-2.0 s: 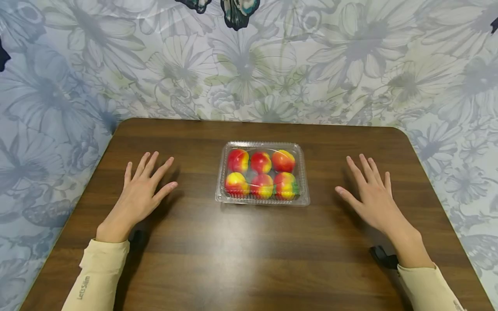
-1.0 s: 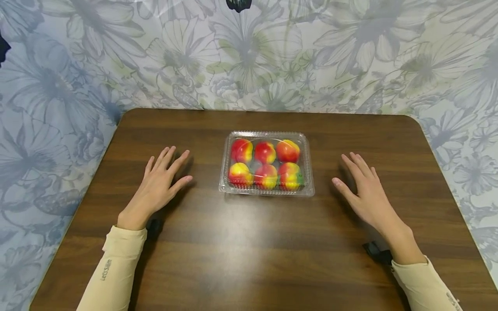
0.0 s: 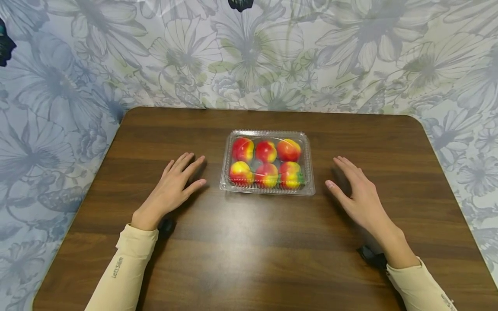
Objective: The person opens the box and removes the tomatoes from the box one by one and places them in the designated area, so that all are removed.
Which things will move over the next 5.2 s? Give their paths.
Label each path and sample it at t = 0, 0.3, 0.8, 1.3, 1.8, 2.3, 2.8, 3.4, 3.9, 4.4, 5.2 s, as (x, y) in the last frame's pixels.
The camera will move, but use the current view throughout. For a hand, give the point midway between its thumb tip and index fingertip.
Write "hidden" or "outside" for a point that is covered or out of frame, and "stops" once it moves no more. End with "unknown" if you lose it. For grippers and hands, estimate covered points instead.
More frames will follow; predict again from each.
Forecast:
left hand: (203, 170) (207, 173) (211, 174) (215, 174) (220, 177) (220, 181) (222, 187) stops
right hand: (331, 172) (330, 173) (323, 171) (320, 161) (314, 161) (315, 166) stops

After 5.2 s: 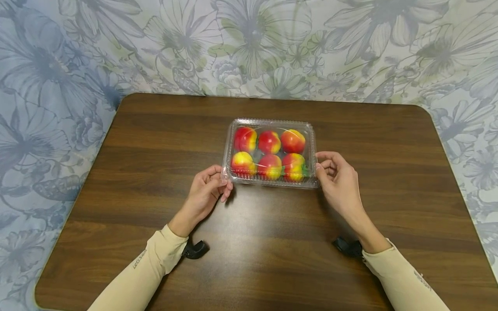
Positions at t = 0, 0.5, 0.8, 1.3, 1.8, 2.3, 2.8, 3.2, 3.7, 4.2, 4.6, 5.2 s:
right hand: (318, 161) (316, 160) (316, 160) (318, 160) (320, 164) (320, 162) (321, 159) (321, 157) (324, 150) (328, 132) (330, 129) (324, 111)

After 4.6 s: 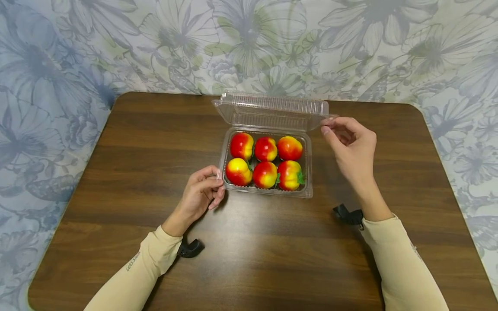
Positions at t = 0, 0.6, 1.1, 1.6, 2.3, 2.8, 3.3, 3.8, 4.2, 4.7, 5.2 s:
right hand: (326, 126) (319, 109) (316, 112) (315, 114) (314, 117) (312, 118) (311, 120) (311, 122) stops

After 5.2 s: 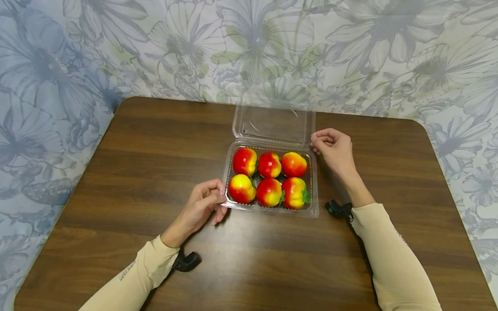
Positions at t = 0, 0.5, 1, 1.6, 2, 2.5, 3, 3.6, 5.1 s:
left hand: (221, 201) (221, 201) (221, 201) (222, 202) (222, 203) (222, 202) (222, 200) (223, 197) (221, 176)
right hand: (313, 136) (313, 136) (313, 137) (313, 138) (313, 139) (313, 139) (312, 137) (312, 136) (327, 145)

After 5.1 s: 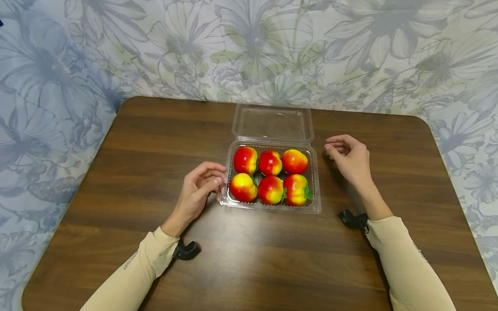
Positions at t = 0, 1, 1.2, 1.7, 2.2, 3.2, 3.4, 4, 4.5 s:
right hand: (327, 143) (329, 143) (329, 142) (324, 146) (319, 164) (297, 187) stops

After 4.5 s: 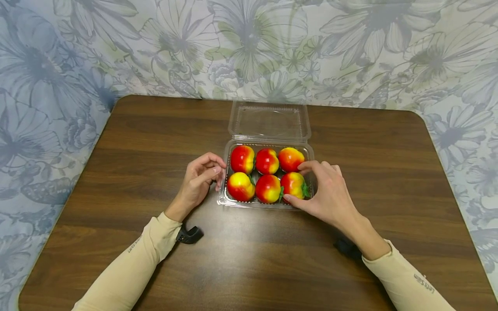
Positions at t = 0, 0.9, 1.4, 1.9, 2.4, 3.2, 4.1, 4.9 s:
red and yellow tomato: (293, 187) (293, 185) (293, 182) (296, 179) (298, 178) (312, 168) (342, 146) (344, 126)
right hand: (293, 185) (294, 183) (294, 181) (297, 178) (299, 177) (312, 165) (336, 142) (339, 121)

